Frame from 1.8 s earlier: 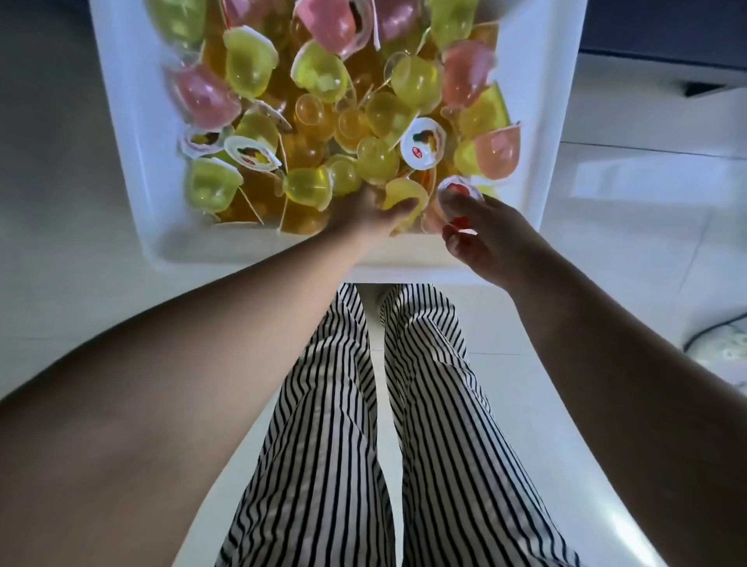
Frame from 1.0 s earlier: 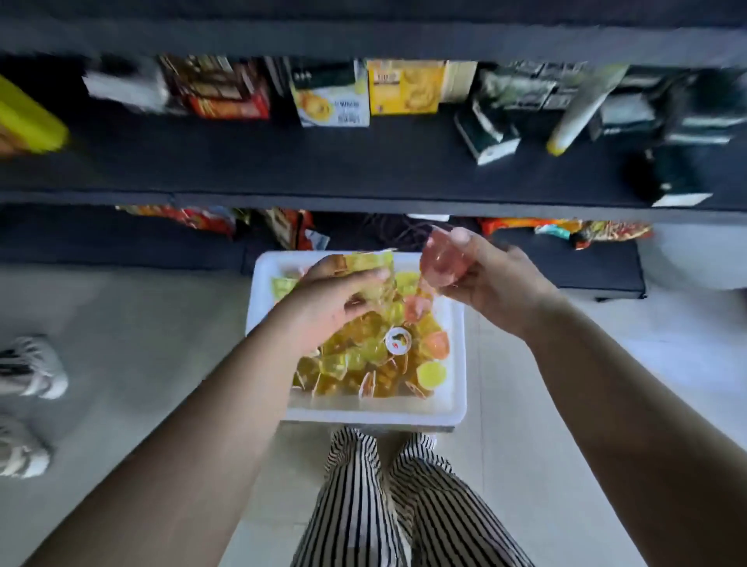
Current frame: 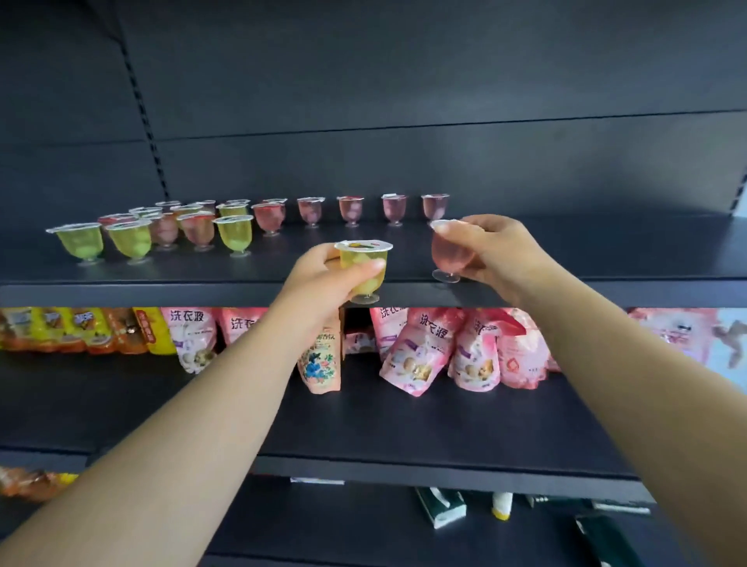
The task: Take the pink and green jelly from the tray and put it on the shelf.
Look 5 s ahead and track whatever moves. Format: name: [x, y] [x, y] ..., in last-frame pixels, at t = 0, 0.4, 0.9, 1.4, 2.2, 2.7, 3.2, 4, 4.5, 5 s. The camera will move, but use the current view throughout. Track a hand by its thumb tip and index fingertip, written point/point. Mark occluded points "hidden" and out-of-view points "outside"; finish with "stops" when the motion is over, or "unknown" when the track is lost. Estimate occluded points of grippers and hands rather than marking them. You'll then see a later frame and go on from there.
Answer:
green jelly cup: [364, 269] [503, 232] [485, 212] [474, 205] stops
pink jelly cup: [452, 248] [565, 227] [544, 208] [524, 202] stops
left hand: [387, 260]/[369, 249] [518, 232]/[512, 219] [499, 215]/[488, 211] [484, 208]/[479, 207] [547, 254]/[522, 242] outside/[458, 531] outside outside outside outside
right hand: [432, 224]/[440, 232] [550, 210]/[547, 225] [533, 198]/[529, 201] [519, 194]/[513, 194] [611, 263]/[598, 239] outside/[563, 517] outside outside outside outside

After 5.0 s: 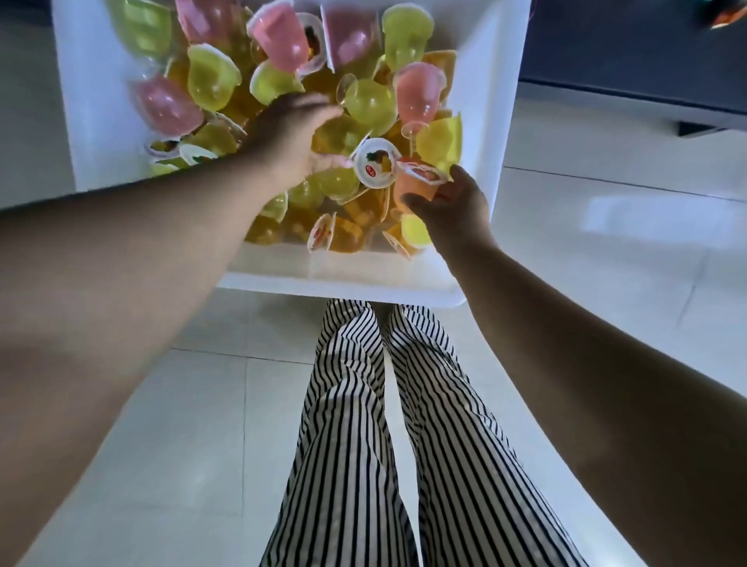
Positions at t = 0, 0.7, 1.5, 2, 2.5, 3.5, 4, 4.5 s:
green jelly cup: [337, 136] [308, 111] hidden hidden hidden hidden hidden hidden
pink jelly cup: [417, 187] [437, 162] hidden hidden hidden hidden hidden hidden
left hand: [343, 160]/[333, 103] [334, 109]/[298, 118] unknown
right hand: [401, 190]/[425, 175] [421, 176]/[428, 149] unknown

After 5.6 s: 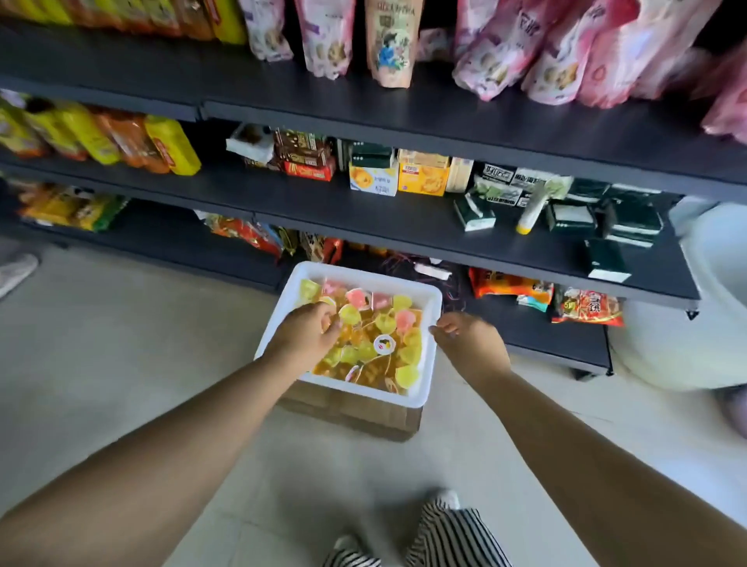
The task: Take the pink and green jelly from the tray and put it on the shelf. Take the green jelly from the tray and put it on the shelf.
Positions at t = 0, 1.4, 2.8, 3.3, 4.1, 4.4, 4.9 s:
green jelly cup: [349, 314] [350, 312] outside outside outside outside outside
green jelly cup: [385, 323] [376, 317] outside outside outside outside outside
left hand: [339, 317]/[333, 308] [360, 308]/[340, 316] outside outside outside outside outside
right hand: [433, 320]/[436, 318] [381, 313]/[373, 324] outside outside outside outside outside

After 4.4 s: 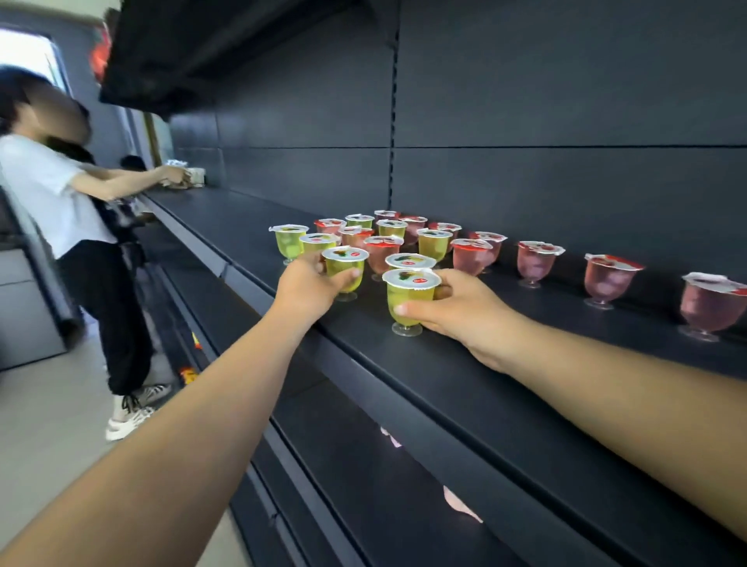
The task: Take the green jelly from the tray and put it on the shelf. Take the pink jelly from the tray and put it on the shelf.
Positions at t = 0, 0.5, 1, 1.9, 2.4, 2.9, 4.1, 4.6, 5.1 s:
green jelly cup: [410, 298] [371, 285] [373, 283] [375, 291] stops
right hand: [391, 310]/[394, 284] [352, 295]/[359, 288] [362, 305]/[377, 298] unknown

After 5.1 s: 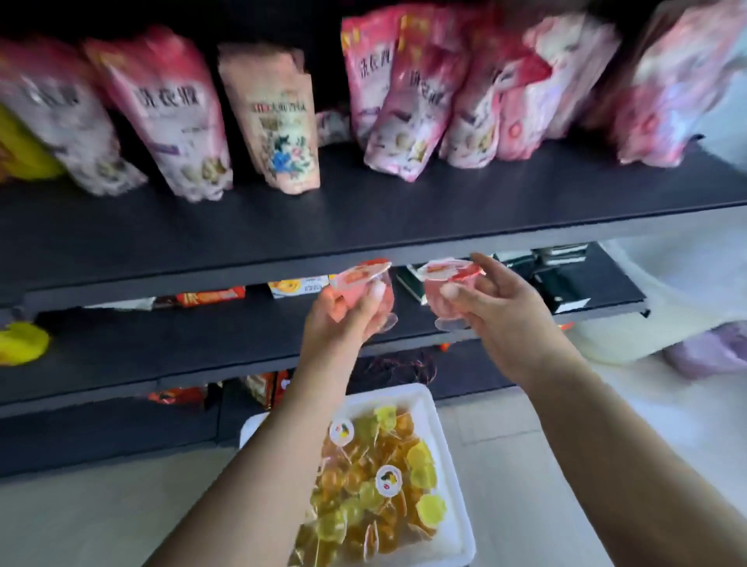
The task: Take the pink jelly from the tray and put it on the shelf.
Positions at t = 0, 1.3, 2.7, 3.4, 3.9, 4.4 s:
pink jelly cup: [365, 292] outside outside outside stops
pink jelly cup: [448, 290] outside outside outside stops
left hand: [398, 289]/[383, 279] outside outside outside outside outside
right hand: [434, 291]/[456, 257] outside outside outside outside outside

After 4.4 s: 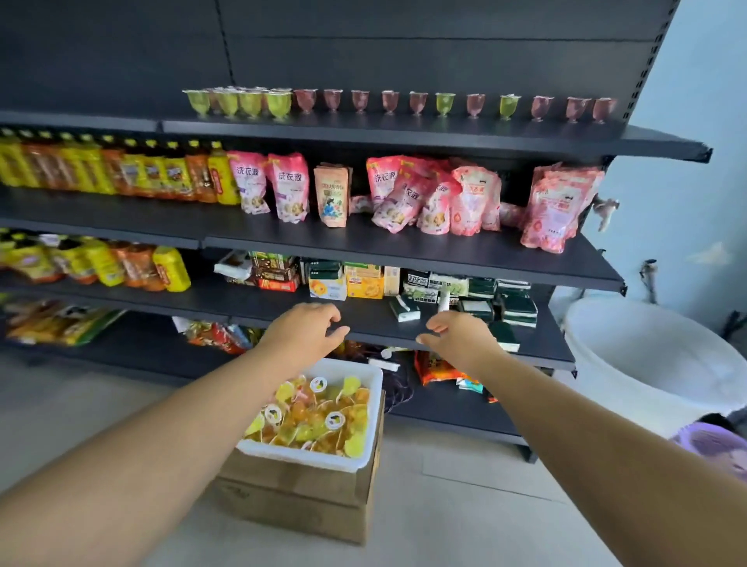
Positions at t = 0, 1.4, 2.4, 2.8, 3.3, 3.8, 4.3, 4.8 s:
pink jelly cup: hidden [258, 387] [277, 368] [303, 308] [335, 185] [399, 113] [389, 107] [333, 102]
pink jelly cup: hidden [294, 388] [307, 392] [326, 313] [373, 196] [459, 119] [436, 112] [366, 107]
left hand: [347, 319]/[339, 309] [260, 383]/[253, 391] [275, 360]/[281, 376] [300, 309]/[307, 311] [332, 179]/[345, 185] [405, 111]/[403, 104] [396, 105]/[402, 101] [340, 103]/[339, 98]
right hand: [416, 332]/[425, 323] [294, 390]/[300, 388] [305, 382]/[306, 389] [328, 307]/[321, 311] [375, 186]/[374, 186] [451, 111]/[453, 111] [425, 111]/[430, 107] [356, 103]/[361, 103]

